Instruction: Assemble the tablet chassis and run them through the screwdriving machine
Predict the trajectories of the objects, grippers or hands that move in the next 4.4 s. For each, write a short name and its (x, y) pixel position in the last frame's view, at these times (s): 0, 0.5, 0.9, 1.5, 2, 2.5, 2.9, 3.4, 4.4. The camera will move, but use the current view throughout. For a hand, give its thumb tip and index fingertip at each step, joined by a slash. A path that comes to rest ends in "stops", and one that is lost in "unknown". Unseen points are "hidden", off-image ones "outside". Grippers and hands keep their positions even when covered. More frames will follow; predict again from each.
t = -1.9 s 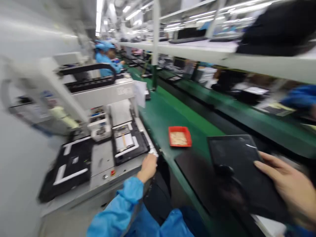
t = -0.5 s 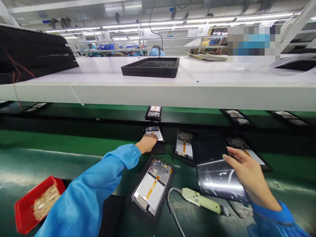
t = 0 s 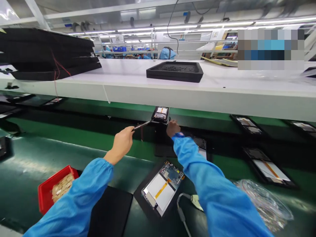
tablet chassis: (186, 160) (155, 150) stops
tablet chassis: (142, 125) (116, 156) (82, 196) outside (76, 230) (77, 220) (68, 220) stops
tablet chassis: (163, 188) (161, 191) (155, 205) (126, 210) stops
right hand: (169, 126)/(171, 123) (169, 175)/(173, 167) (160, 180)/(160, 172) outside/(80, 222) (82, 233)/(90, 205) (83, 217)/(87, 204) outside outside outside

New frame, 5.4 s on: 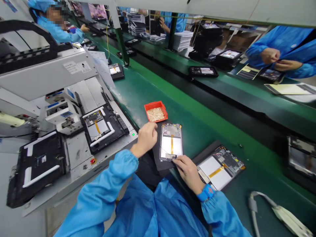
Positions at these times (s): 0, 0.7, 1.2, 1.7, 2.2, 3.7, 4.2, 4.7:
tablet chassis: (171, 142) (172, 142) (173, 142) (64, 161) (59, 143) (87, 109) stops
tablet chassis: (220, 168) (220, 168) (220, 168) (220, 168) (220, 168) (220, 168) (218, 173) (231, 178)
tablet chassis: (96, 126) (96, 126) (96, 126) (91, 122) (91, 99) (194, 151) (179, 155) (212, 171)
black foam pad: (210, 160) (210, 160) (210, 160) hidden hidden hidden (209, 175) (227, 195)
left hand: (154, 130)/(158, 130) (160, 163)/(166, 158) (169, 153)/(165, 155) (67, 181)/(76, 183) (65, 156)/(72, 159) (146, 148)/(148, 143) (176, 162)/(172, 152) (205, 175)/(203, 163)
right hand: (177, 164)/(171, 162) (186, 163)/(179, 157) (189, 159)/(186, 155) (92, 126)/(91, 120) (90, 106)/(91, 104) (198, 150)/(195, 136) (237, 188)/(234, 184) (243, 191)/(236, 185)

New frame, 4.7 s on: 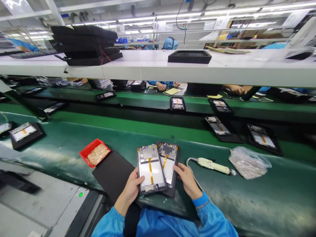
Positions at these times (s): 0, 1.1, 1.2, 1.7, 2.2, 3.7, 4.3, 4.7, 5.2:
tablet chassis: (167, 163) (175, 112) (164, 106) (195, 117) (200, 119) (150, 163) (150, 184) (145, 166) (146, 167)
tablet chassis: (151, 169) (137, 161) (132, 161) (160, 131) (174, 124) (150, 135) stops
black foam pad: (115, 174) (115, 174) (115, 174) (115, 174) (115, 174) (127, 168) (136, 166) (136, 166) (159, 163)
black foam pad: (169, 178) (169, 125) (163, 121) (147, 139) stops
left hand: (147, 177)/(146, 167) (134, 168)/(133, 159) (131, 167)/(130, 160) (157, 138)/(156, 134) (167, 132)/(166, 130) (137, 188)/(137, 173) (122, 162)/(131, 157) (139, 177)/(139, 166) (146, 193)/(146, 175)
right hand: (174, 166)/(172, 164) (176, 111)/(177, 109) (166, 105)/(167, 104) (199, 119)/(197, 118) (202, 121)/(198, 121) (153, 159)/(149, 153) (159, 174)/(153, 167) (152, 162)/(153, 165) (155, 143)/(154, 143)

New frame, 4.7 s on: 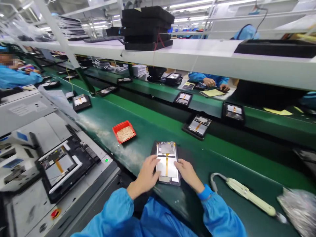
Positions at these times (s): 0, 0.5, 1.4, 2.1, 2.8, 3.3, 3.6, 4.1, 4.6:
tablet chassis: (167, 162) (168, 164) (163, 160) (163, 160) (164, 160) (166, 160) (165, 161) (166, 162) (132, 156)
black foam pad: (165, 161) (184, 165) (181, 162) stops
small black strip: hidden hidden (163, 162) (175, 162) (166, 179) (167, 181) hidden hidden hidden
left hand: (158, 170)/(161, 160) (161, 186)/(166, 171) (160, 163)/(163, 166) (126, 134)/(126, 135) (137, 162)/(142, 162) (157, 191)/(164, 184) (157, 191)/(165, 184) (160, 177)/(158, 178) (123, 177)/(126, 176)
right hand: (175, 162)/(174, 165) (180, 143)/(179, 144) (164, 163)/(164, 163) (174, 164)/(174, 164) (168, 184)/(164, 183) (174, 189)/(166, 184) (176, 188)/(168, 179) (180, 182)/(179, 180) (146, 173)/(148, 171)

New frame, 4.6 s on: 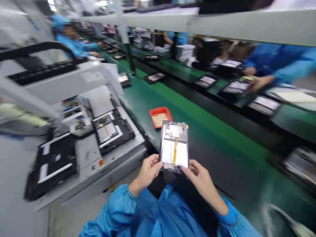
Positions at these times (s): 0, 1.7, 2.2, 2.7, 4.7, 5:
tablet chassis: (105, 128) (156, 100) (184, 124) (215, 152) (210, 153) (209, 166)
tablet chassis: (175, 146) (105, 125) (107, 126) (104, 129) hidden hidden
left hand: (164, 162)/(164, 161) (101, 134)/(101, 137) (99, 142)/(105, 136) (139, 146)/(143, 140) unknown
right hand: (185, 167)/(186, 166) (156, 91)/(165, 80) unknown

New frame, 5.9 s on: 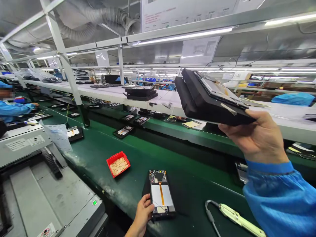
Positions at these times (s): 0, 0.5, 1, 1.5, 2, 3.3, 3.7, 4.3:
tablet chassis: (161, 193) (158, 193) (153, 191) (157, 189) (157, 190) (159, 188) (159, 185) (171, 148)
tablet chassis: (220, 91) (215, 194) (210, 213) (208, 212) (207, 212) hidden (220, 202) hidden
stack of black foam pads with tablets: (211, 102) (209, 209) (204, 225) (204, 223) (203, 222) (196, 220) stops
black foam pad: hidden (210, 204) (207, 218) (205, 217) (207, 217) (170, 147) stops
left hand: (155, 203)/(153, 195) (152, 204)/(147, 196) (146, 206)/(141, 194) (151, 196)/(148, 186) (193, 231)/(186, 219) (149, 180)/(146, 181) (149, 190)/(145, 196) (167, 151)/(166, 151)
right hand: (242, 112)/(244, 105) (248, 236)/(238, 224) outside outside (223, 236)/(225, 229) unknown

